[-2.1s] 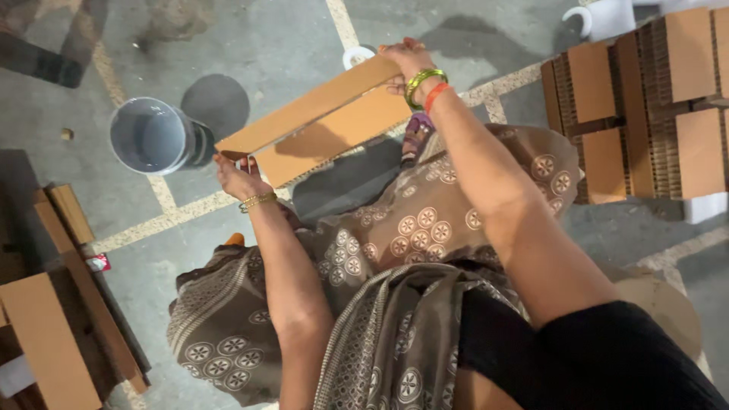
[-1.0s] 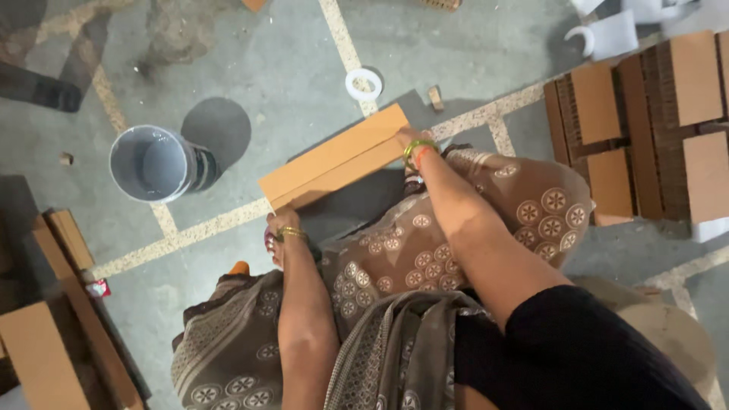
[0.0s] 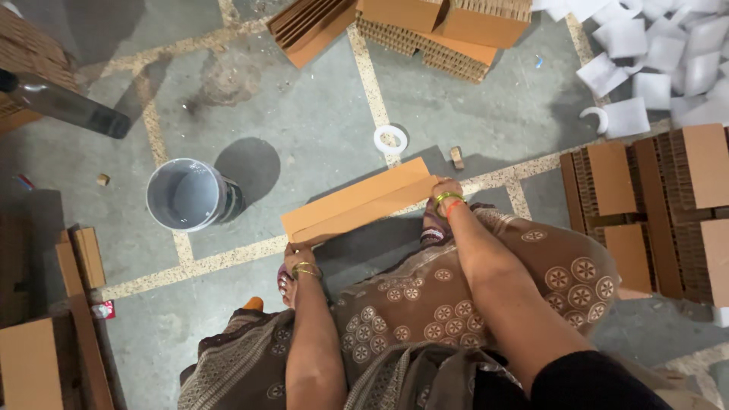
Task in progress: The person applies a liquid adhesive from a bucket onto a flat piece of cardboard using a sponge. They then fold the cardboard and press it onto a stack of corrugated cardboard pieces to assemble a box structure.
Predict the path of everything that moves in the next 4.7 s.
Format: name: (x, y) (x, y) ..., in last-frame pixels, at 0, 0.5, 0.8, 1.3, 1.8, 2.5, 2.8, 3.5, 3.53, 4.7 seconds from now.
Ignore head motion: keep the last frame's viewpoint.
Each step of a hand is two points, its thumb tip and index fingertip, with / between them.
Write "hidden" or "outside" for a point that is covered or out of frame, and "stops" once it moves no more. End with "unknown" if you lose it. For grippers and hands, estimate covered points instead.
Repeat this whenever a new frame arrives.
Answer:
folded brown cardboard strip: (363, 213) (364, 203) (367, 208) (365, 217) (359, 215) (363, 199) (363, 200) (356, 197) (356, 196) (366, 189)
left hand: (304, 237)/(288, 241) (306, 240)/(293, 236) (304, 239)/(297, 237) (306, 243)/(294, 242) (292, 235)/(273, 232) (369, 209)/(351, 166) (363, 219)/(349, 175) (304, 195)/(286, 179) (304, 196)/(287, 181) (370, 202)/(361, 159)
right hand: (435, 187)/(431, 182) (431, 182)/(432, 179) (428, 182)/(434, 178) (428, 184)/(434, 171) (407, 194)/(424, 154) (377, 185)/(363, 168) (373, 186)/(359, 167) (409, 190)/(392, 157) (409, 190)/(391, 156) (385, 183)/(369, 157)

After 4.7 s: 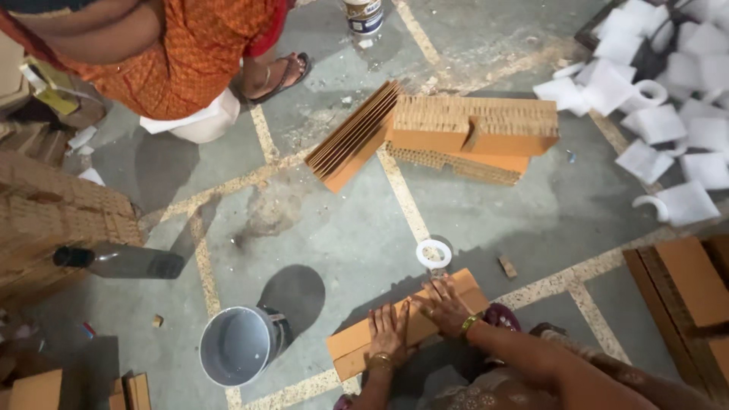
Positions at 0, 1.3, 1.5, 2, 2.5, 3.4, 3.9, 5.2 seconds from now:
folded brown cardboard strip: (412, 333) (406, 325) (407, 327) (403, 329) (400, 327) (406, 317) (425, 331) (416, 326)
left hand: (418, 345)/(403, 298) (362, 361)/(345, 318) (366, 366)/(347, 319) (412, 339)/(389, 296) (401, 329)/(379, 295) (349, 313)/(339, 306) (382, 317)/(372, 305) (392, 307)/(383, 294)
right hand: (431, 321)/(412, 296) (460, 293)/(437, 271) (456, 303)/(434, 279) (411, 322)/(396, 300) (404, 333)/(395, 287) (440, 281)/(439, 258) (405, 313)/(399, 291) (396, 313)/(388, 291)

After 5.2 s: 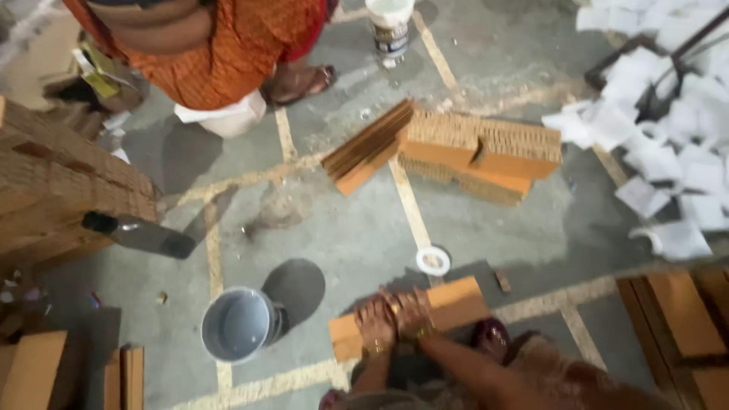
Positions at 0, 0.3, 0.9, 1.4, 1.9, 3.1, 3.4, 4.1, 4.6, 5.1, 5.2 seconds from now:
folded brown cardboard strip: (411, 327) (411, 321) (410, 314) (410, 333) (411, 318) (403, 324) (405, 322) (400, 333) (402, 332) (405, 340) (405, 339)
left hand: (390, 307)/(382, 294) (344, 313)/(329, 306) (345, 306)/(338, 299) (371, 317)/(365, 309) (344, 304)/(331, 297) (353, 316)/(349, 309) (351, 315)/(348, 311) (327, 325)/(320, 319) (325, 322)/(322, 314) (333, 324)/(330, 320) (324, 321)/(324, 318)
right hand: (393, 312)/(387, 291) (450, 279)/(452, 256) (448, 273)/(448, 253) (375, 320)/(370, 300) (394, 305)/(389, 288) (381, 311)/(376, 291) (380, 310)/(376, 289) (445, 291)/(445, 272) (446, 278)/(452, 254) (451, 289)/(457, 270) (457, 285)/(463, 270)

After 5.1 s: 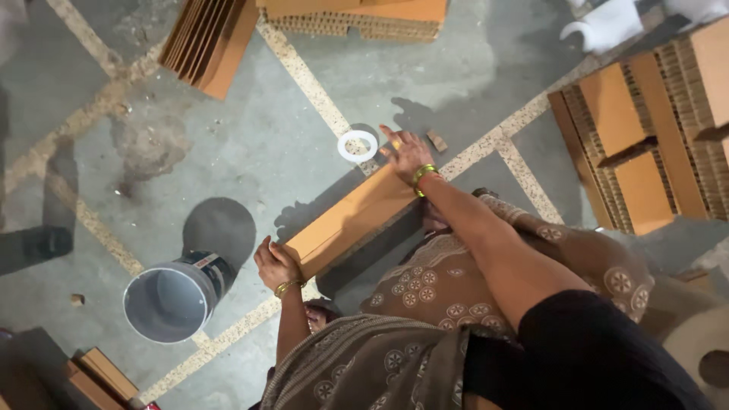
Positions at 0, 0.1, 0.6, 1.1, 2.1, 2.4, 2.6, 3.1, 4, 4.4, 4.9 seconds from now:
folded brown cardboard strip: (353, 223) (353, 220) (338, 206) (325, 205) (341, 224) (339, 222) (349, 214) (347, 219) (341, 212) stops
notched honeycomb cardboard block: (343, 211) (347, 211) (351, 231) (341, 234) (347, 247) (350, 249) (354, 240) stops
left hand: (272, 243)/(268, 236) (262, 243)/(261, 236) (243, 258)/(267, 257) (232, 267)/(253, 268) (271, 234)/(271, 233) (283, 227)/(270, 220) (327, 205)/(319, 197) (315, 206)/(309, 201) (258, 236)/(269, 239) stops
right hand: (384, 150)/(384, 124) (388, 142)/(390, 119) (402, 131)/(406, 141) (390, 130)/(401, 134) (362, 165)/(358, 147) (358, 174)/(352, 159) (334, 205)/(319, 191) (329, 199)/(328, 183) (381, 143)/(382, 131) (380, 143)/(382, 137) (378, 142)/(390, 144)

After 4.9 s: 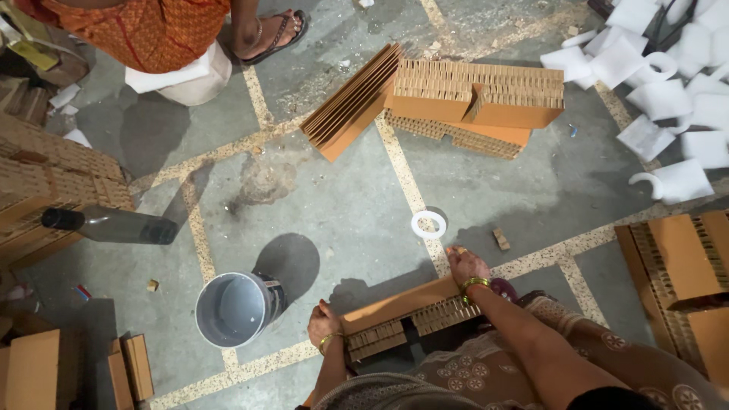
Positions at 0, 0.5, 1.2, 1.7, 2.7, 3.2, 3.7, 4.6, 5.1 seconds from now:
left hand: (321, 301)/(327, 309) (323, 300)/(328, 308) (322, 302)/(327, 309) (385, 290)/(376, 282) (328, 299)/(314, 295) (333, 302)/(329, 296) (400, 275)/(396, 270) (330, 300)/(326, 298) (336, 294)/(334, 295)
right hand: (451, 250)/(460, 257) (453, 251)/(457, 250) (451, 250)/(463, 257) (407, 286)/(408, 275) (451, 251)/(457, 242) (453, 253)/(458, 249) (407, 282)/(407, 270) (453, 254)/(458, 245) (455, 250)/(461, 244)

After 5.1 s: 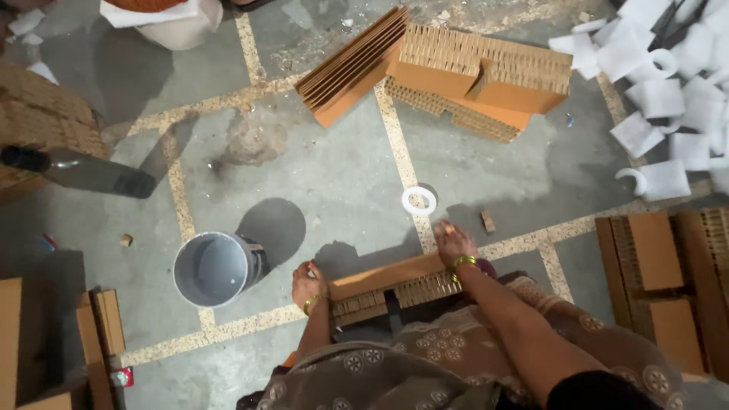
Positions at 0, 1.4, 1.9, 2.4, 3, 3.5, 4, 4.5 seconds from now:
folded brown cardboard strip: (386, 276) (388, 275) (393, 272) (409, 272) (405, 266) (402, 272) (410, 277) (409, 281)
left hand: (312, 262)/(310, 263) (314, 266)/(309, 263) (317, 266)/(317, 263) (396, 256)/(388, 255) (363, 252)/(354, 252) (319, 263)/(319, 263) (397, 260)/(386, 260) (397, 261)/(387, 259)
right hand: (437, 229)/(442, 222) (436, 229)/(440, 226) (437, 226)/(441, 219) (403, 254)/(401, 239) (415, 238)/(416, 226) (450, 223)/(451, 215) (405, 258)/(405, 245) (401, 259)/(400, 249)

